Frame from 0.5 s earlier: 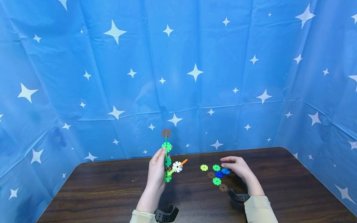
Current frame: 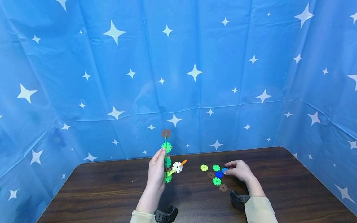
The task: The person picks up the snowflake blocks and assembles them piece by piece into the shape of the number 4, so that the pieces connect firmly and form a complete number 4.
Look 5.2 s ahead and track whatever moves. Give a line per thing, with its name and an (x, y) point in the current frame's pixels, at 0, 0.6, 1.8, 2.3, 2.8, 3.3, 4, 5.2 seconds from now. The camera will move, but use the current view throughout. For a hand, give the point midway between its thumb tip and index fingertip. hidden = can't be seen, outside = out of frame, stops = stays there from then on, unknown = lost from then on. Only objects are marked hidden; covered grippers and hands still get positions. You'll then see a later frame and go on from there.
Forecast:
light blue snowflake block: (225, 170) (224, 167) (192, 157) stops
right hand: (218, 165) (216, 161) (186, 152) (184, 154) (185, 154) (194, 152) (216, 178) (218, 178)

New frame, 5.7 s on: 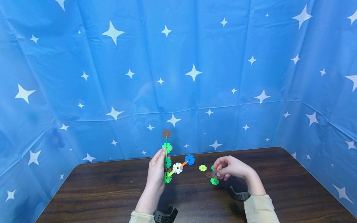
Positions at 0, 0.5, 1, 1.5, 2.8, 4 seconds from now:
brown snowflake block: (216, 174) (202, 158) (197, 156) stops
right hand: (209, 168) (198, 152) (194, 152) (192, 154) stops

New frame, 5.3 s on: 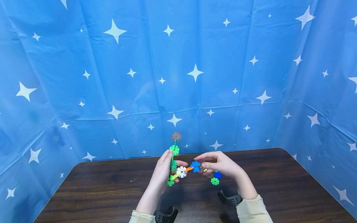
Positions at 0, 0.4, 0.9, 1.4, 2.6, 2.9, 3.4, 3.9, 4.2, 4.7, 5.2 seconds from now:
dark blue snowflake block: (218, 175) (218, 175) (218, 175) (218, 175) (218, 175) (218, 175) (217, 175) (217, 175) (215, 167) (211, 156) (209, 155)
left hand: (172, 147) (178, 152) (181, 153) (180, 150) (182, 156) stops
right hand: (193, 159) (190, 160) (190, 157) (188, 156) (206, 155) (212, 168) (212, 170) (213, 170) (209, 161) (203, 150) (201, 150)

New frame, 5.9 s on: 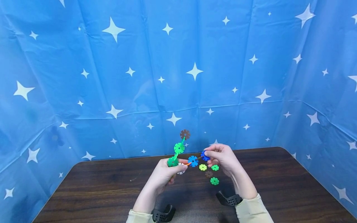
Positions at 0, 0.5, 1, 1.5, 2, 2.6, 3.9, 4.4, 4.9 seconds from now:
multicolored snowflake block assembly: (173, 162) (173, 162) (173, 162) (173, 161) (171, 162) (175, 165) (174, 152) stops
dark blue snowflake block: (205, 155) (207, 155) (207, 157) (206, 156) (205, 155) (207, 163) (209, 155) stops
left hand: (184, 160) (184, 160) (184, 160) (184, 160) (182, 157) (185, 162) (174, 149) (182, 151) (184, 151)
right hand: (199, 149) (200, 149) (200, 149) (202, 149) (209, 165) (197, 154) (192, 152) stops

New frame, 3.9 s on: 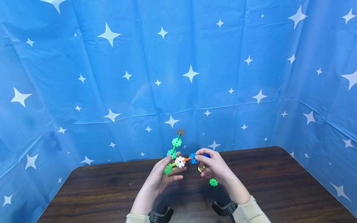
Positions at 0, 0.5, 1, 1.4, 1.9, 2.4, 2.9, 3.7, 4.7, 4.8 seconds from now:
multicolored snowflake block assembly: (172, 154) (171, 153) (170, 154) (168, 155) (169, 156) (169, 155) (165, 154) stops
light blue snowflake block: (194, 159) (191, 158) (191, 160) (188, 162) (188, 164) (187, 163) (183, 161) stops
brown snowflake block: hidden hidden hidden hidden hidden (194, 162) (189, 159) stops
dark blue snowflake block: (206, 157) (205, 156) (204, 158) (201, 160) (201, 158) (200, 160) (196, 156) stops
green snowflake block: (213, 182) (213, 182) (213, 182) (213, 182) (213, 182) (213, 182) (213, 182) (212, 183) (197, 177) (193, 178)
left hand: (172, 151) (180, 153) (181, 153) (180, 152) (183, 154) (183, 156) (179, 154) stops
right hand: (190, 153) (188, 153) (187, 154) (186, 157) (185, 151) (190, 145) (198, 156) (206, 179) (191, 171) (188, 170)

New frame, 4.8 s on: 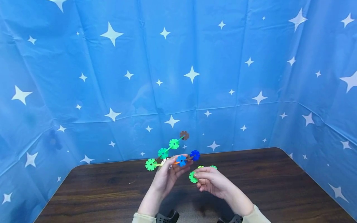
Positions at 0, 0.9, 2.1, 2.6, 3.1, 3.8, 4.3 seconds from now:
multicolored snowflake block assembly: (163, 154) (163, 154) (169, 158) (169, 159) (171, 160) (168, 159) (166, 157)
light blue snowflake block: (181, 161) (182, 162) (186, 166) (187, 167) (188, 169) (186, 166) (183, 165)
brown snowflake block: (188, 159) (189, 159) hidden hidden hidden (193, 165) (190, 164)
dark blue snowflake block: (195, 155) (196, 156) (200, 161) (201, 162) (202, 163) (199, 162) (197, 160)
green snowflake block: (194, 177) (185, 171) (189, 175) (189, 174) (191, 176) (188, 174) (186, 173)
left hand: (178, 153) (179, 155) (181, 160) (182, 162) (183, 162) (183, 160) (180, 159)
right hand: (189, 170) (180, 165) (183, 164) (183, 164) (183, 165) (177, 170) (195, 175)

